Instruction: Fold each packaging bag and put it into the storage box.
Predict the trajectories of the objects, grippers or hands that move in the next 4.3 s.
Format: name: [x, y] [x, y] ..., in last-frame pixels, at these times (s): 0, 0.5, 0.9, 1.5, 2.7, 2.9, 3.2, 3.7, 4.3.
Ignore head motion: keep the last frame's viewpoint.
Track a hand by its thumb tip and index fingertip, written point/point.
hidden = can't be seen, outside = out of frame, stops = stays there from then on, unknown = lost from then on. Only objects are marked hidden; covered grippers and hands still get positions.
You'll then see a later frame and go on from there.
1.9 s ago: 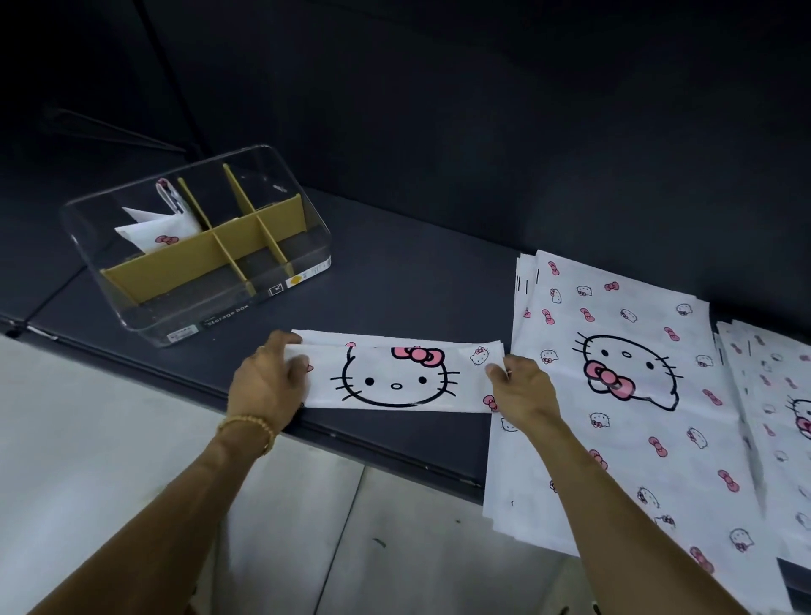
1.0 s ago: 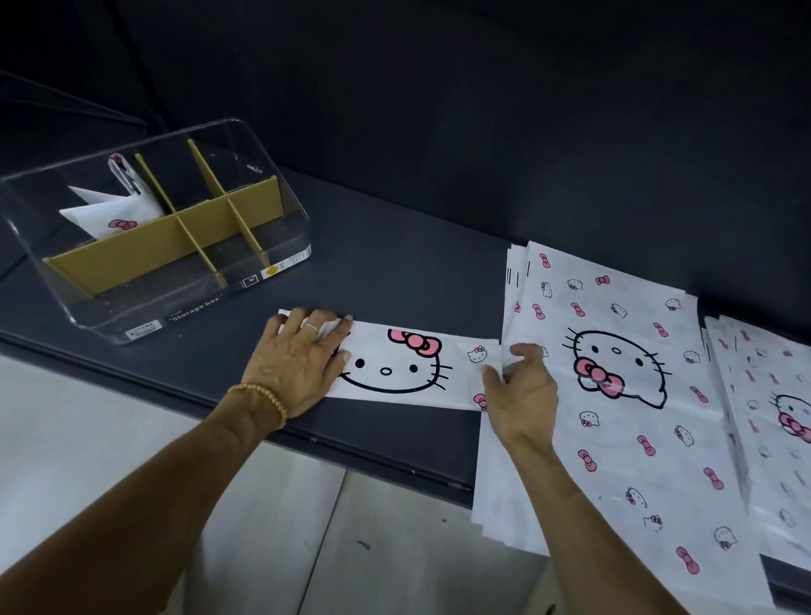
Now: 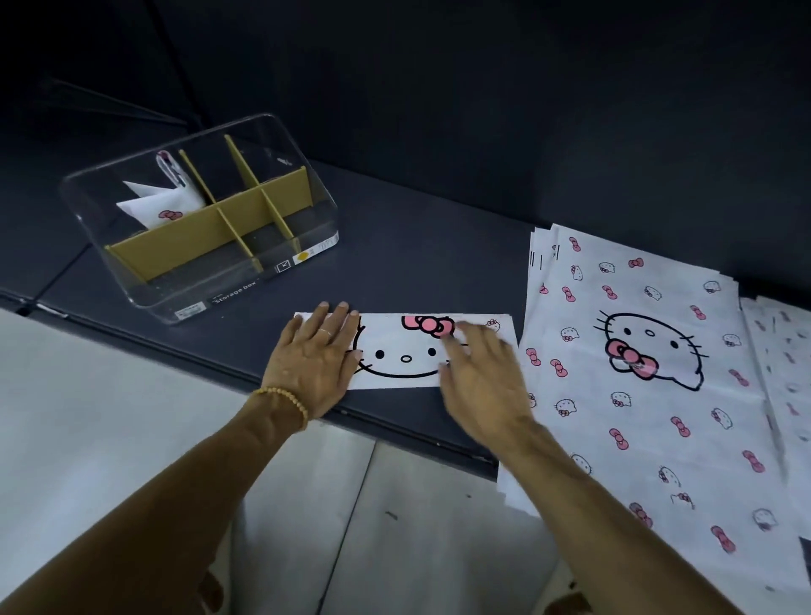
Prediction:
white Hello Kitty packaging bag: [403, 351] [382, 367] [389, 354] [378, 350] [372, 353] [373, 353] [371, 343] [367, 355] [367, 359]
left hand: [357, 348]/[353, 308] [303, 432]/[333, 396] [363, 417]/[364, 369] [345, 375]/[328, 336] [369, 414]/[363, 357] [371, 407]/[364, 361] [357, 386]/[366, 358] [327, 344]/[316, 355] [343, 377]/[353, 332]
right hand: [448, 368]/[450, 339] [386, 421]/[383, 390] [410, 388]/[395, 390] [419, 359]/[425, 350] [411, 398]/[406, 353] [407, 404]/[391, 374] [403, 374]/[397, 351] [389, 340]/[398, 342] [390, 328]/[404, 350]

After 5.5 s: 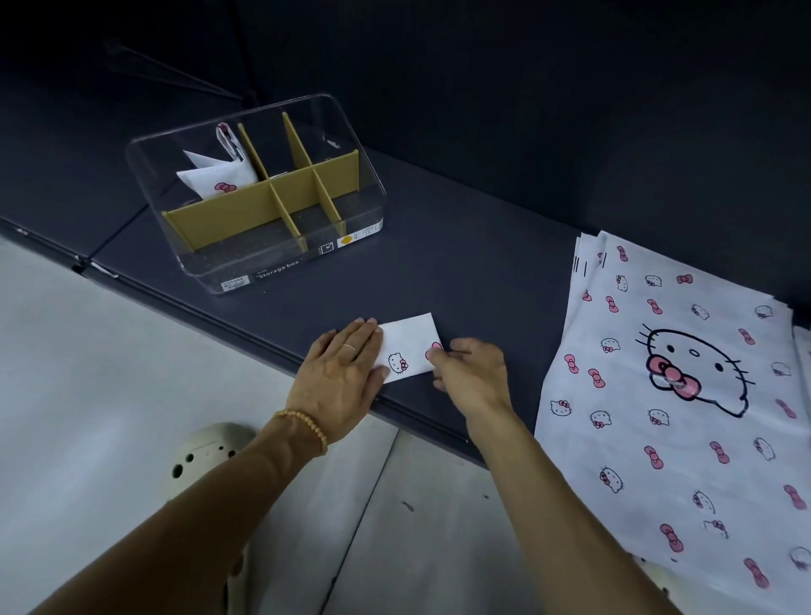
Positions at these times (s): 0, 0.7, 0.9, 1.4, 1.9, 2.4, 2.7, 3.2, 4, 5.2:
white Hello Kitty packaging bag: [405, 347] [366, 322] [318, 307] [199, 159] [204, 151] [220, 162] [204, 169] [194, 173] stops
white Hello Kitty packaging bag: [691, 397] [691, 397] [691, 397] [691, 397] [691, 397] [691, 397] [691, 397] [691, 397] [696, 414] [513, 339]
left hand: [385, 366]/[379, 325] [345, 329]/[358, 322] [293, 310]/[307, 297] [148, 242]/[158, 246] [143, 242]/[142, 238] [148, 257]/[153, 257] [149, 257]/[153, 256] [221, 302]/[226, 299] [596, 463]/[581, 415] [468, 316]/[473, 334]
right hand: [432, 346]/[445, 342] [395, 304]/[404, 322] [340, 296]/[329, 307] [227, 160]/[215, 159] [213, 132]/[236, 138] [238, 145]/[245, 159] [218, 135]/[238, 140] [335, 182]/[333, 181] [785, 520]/[776, 519] [617, 425]/[589, 412]

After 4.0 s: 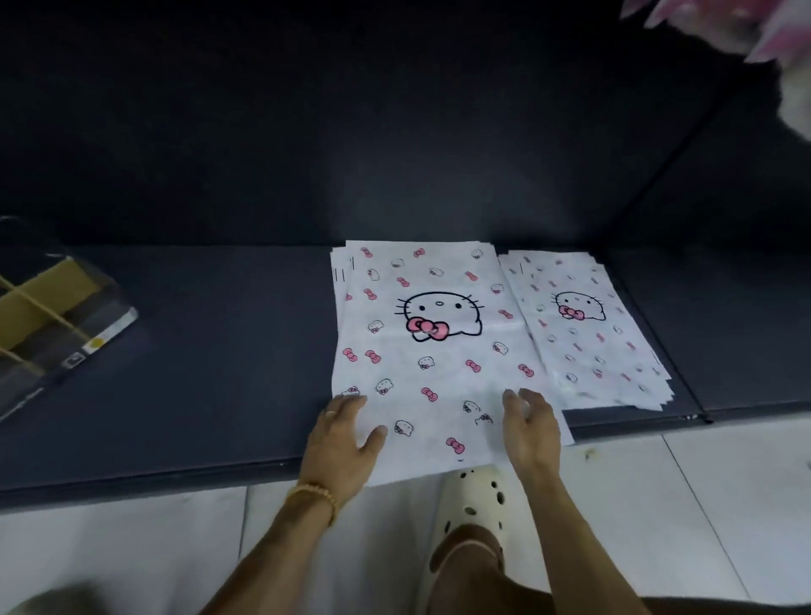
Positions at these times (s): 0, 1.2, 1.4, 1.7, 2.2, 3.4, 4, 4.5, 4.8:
white Hello Kitty packaging bag: [444, 349] [283, 359] [253, 376] [259, 383] [253, 399] [251, 391] [241, 384] [240, 400] [245, 398]
left hand: [380, 423]/[364, 392] [208, 364]/[225, 376] [150, 379]/[197, 372] [160, 427]/[158, 434] [144, 438]/[101, 422] [227, 445]/[218, 420] [177, 423]/[197, 408] [119, 427]/[116, 430] [109, 407]/[88, 415]
right hand: [509, 392]/[516, 392] [376, 387]/[352, 389] [328, 377]/[331, 383] [309, 310]/[343, 289] [322, 354]/[338, 357] [311, 414]/[305, 381] [284, 410]/[304, 401] [319, 354]/[328, 364] [319, 350]/[330, 345]

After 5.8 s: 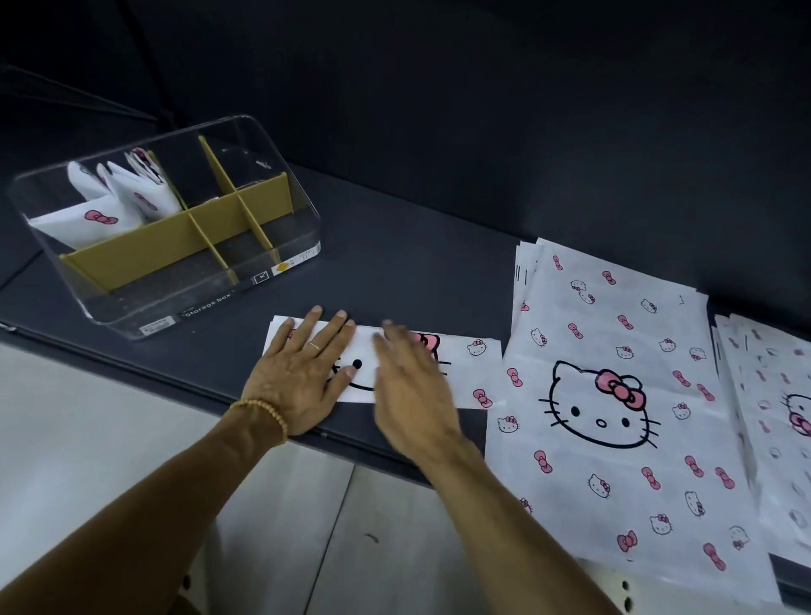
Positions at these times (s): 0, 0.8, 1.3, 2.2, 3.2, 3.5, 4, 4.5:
white Hello Kitty packaging bag: [380, 364] [371, 376] [372, 368] [374, 352] [355, 370] [354, 378] stops
left hand: [349, 363]/[346, 313] [342, 412]/[312, 359] [301, 436]/[305, 412] [363, 406]/[357, 346] [342, 409]/[322, 431] [331, 398]/[312, 427] [342, 426]/[348, 369] [348, 435]/[342, 369]
right hand: [387, 378]/[381, 336] [381, 428]/[383, 400] [360, 429]/[363, 423] [403, 385]/[389, 385] [385, 363]/[403, 395] [384, 363]/[398, 387] [392, 360]/[399, 372] [380, 420]/[375, 370]

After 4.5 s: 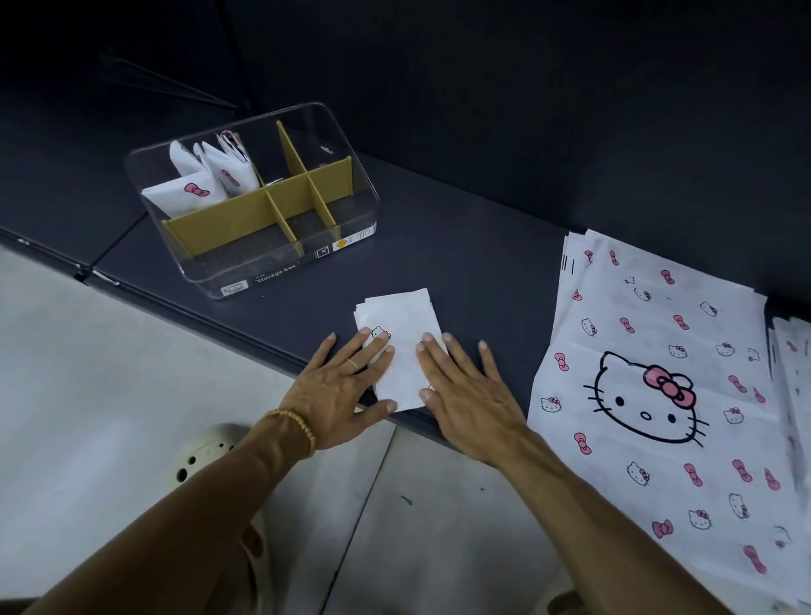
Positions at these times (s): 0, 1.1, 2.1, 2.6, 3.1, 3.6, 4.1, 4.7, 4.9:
white Hello Kitty packaging bag: [400, 350] [404, 342] [395, 337] [391, 337] [399, 337] [397, 333] [363, 319] [180, 204] [167, 160]
left hand: [396, 399]/[393, 340] [399, 399]/[389, 374] [368, 345]/[370, 313] [377, 355]/[379, 326] [378, 353]/[379, 319] [379, 353]/[377, 322] [342, 319]/[345, 325] [133, 264]/[151, 266] [119, 253]/[128, 250]
right hand: [425, 387]/[422, 343] [426, 395]/[420, 348] [425, 311]/[433, 316] [404, 354]/[403, 328] [435, 341]/[428, 314] [418, 333]/[421, 343] [388, 309]/[380, 317] [205, 196]/[199, 204] [194, 154]/[190, 165]

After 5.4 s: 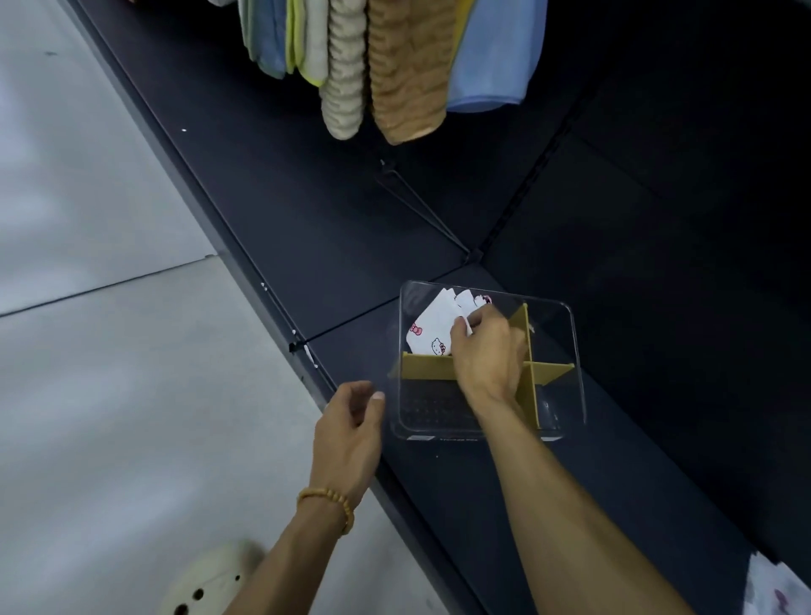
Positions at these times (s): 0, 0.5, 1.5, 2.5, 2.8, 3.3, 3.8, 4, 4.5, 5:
white Hello Kitty packaging bag: [437, 325] [435, 337] hidden [479, 371] stops
white Hello Kitty packaging bag: [778, 588] [778, 588] outside outside outside outside outside outside outside outside
left hand: [376, 388]/[375, 382] [384, 425]/[382, 414] outside outside outside outside outside/[625, 599] outside [594, 609]/outside [639, 598]/[641, 571]
right hand: [464, 315]/[470, 322] [473, 342]/[475, 340] outside outside outside outside outside outside outside outside

